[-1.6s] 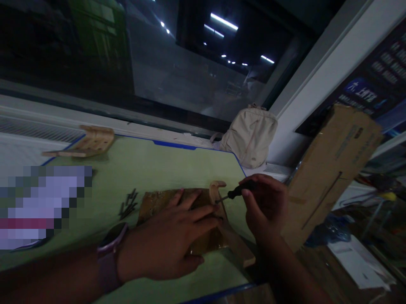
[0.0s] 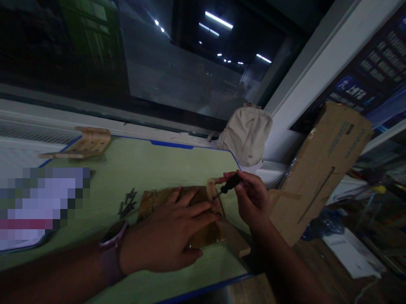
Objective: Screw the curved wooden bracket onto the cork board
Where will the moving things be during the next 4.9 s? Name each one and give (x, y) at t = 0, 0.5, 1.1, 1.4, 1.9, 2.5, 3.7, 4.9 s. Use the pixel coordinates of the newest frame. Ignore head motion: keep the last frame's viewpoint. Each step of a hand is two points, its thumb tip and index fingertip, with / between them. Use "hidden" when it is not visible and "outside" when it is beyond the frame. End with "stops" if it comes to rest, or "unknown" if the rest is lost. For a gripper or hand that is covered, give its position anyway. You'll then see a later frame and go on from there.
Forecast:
right hand: (236, 187)/(238, 173) (243, 188)/(240, 173) (242, 185)/(241, 173) (235, 186)/(246, 180) (237, 184)/(245, 176) (236, 188)/(239, 178) (237, 187)/(246, 179) (236, 184)/(247, 177)

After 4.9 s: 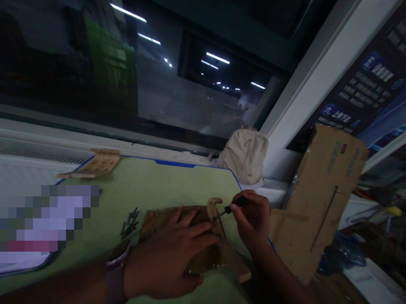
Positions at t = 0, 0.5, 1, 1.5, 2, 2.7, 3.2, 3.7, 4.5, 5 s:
black-handled screwdriver: (231, 208) (231, 210) (228, 210) (228, 205) (231, 208) (228, 205) (227, 208) (228, 207) (223, 211) (226, 209)
left hand: (196, 286)/(222, 242) (198, 284)/(222, 242) (198, 286)/(221, 242) (200, 288)/(220, 244) (199, 283)/(221, 240) (199, 283)/(220, 241) (204, 286)/(221, 239) (205, 285)/(222, 237) (200, 275)/(221, 236) (202, 274)/(221, 237)
right hand: (234, 204)/(244, 197) (238, 204)/(246, 201) (236, 208)/(239, 199) (239, 205)/(240, 195) (234, 206)/(244, 197) (239, 206)/(239, 197) (237, 209)/(237, 198) (235, 210)/(233, 198) (228, 218)/(221, 203) unknown

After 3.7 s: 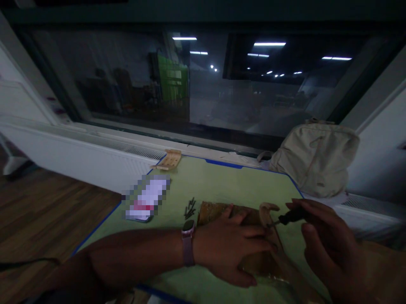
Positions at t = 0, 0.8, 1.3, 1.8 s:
left hand: (259, 292)/(278, 250) (253, 279)/(277, 248) (254, 279)/(277, 249) (262, 259)/(274, 251)
right hand: (298, 223)/(295, 209) (288, 231)/(278, 211) unknown

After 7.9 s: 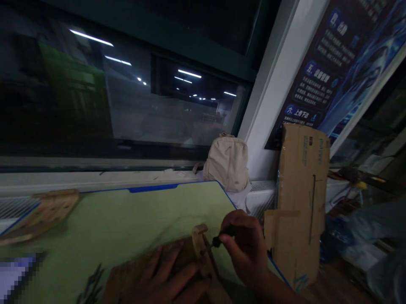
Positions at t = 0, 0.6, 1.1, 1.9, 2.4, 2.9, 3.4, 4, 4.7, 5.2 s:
black-handled screwdriver: (219, 240) (215, 235) (216, 235) (211, 236) (213, 232) (212, 234) (211, 235) (212, 236) (214, 235) (212, 238)
left hand: (179, 293)/(208, 282) (180, 298)/(209, 284) (179, 301)/(210, 282) outside/(213, 286) outside/(213, 286) outside/(212, 283) outside/(212, 281) outside/(212, 284) outside/(211, 282) outside/(213, 286)
right hand: (224, 234)/(230, 226) (224, 233)/(228, 223) (226, 231)/(228, 223) (224, 234)/(221, 222) (225, 229)/(223, 218) (223, 233)/(220, 218) (224, 233)/(221, 220) (223, 233)/(222, 221) (221, 231)/(222, 218) (222, 235)/(223, 226)

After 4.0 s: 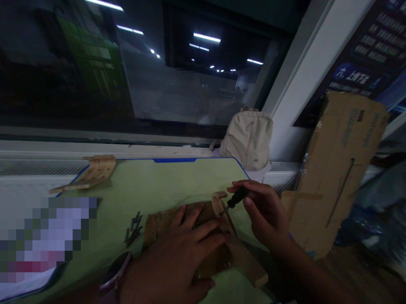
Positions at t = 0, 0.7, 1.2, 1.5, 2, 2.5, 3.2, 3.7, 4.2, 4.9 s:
left hand: (206, 288)/(230, 239) (202, 283)/(229, 238) (205, 282)/(231, 240) (203, 274)/(230, 240) (204, 266)/(231, 238) (214, 256)/(230, 238) (218, 251)/(229, 234) (218, 253)/(226, 235) (219, 254)/(227, 236) (219, 257)/(228, 237)
right hand: (246, 199)/(245, 188) (242, 198)/(245, 186) (244, 201)/(246, 192) (249, 198)/(250, 190) (247, 198)/(252, 193) (242, 197)/(242, 184) (244, 198)/(246, 189) (242, 205)/(238, 197) (249, 206)/(238, 198) (247, 199)/(248, 193)

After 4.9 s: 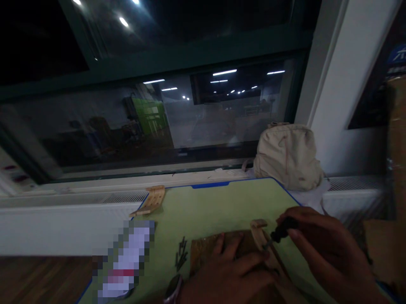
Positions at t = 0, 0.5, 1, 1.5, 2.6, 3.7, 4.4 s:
left hand: (270, 303)/(279, 278) outside/(276, 281) outside/(276, 279) outside/(278, 281) outside/(281, 281) outside/(283, 281) outside/(283, 285)
right hand: (289, 229)/(287, 222) (290, 235)/(273, 214) (279, 233)/(276, 217) (289, 231)/(288, 222) (289, 237)/(290, 229) (293, 236)/(282, 223) (291, 241)/(275, 226)

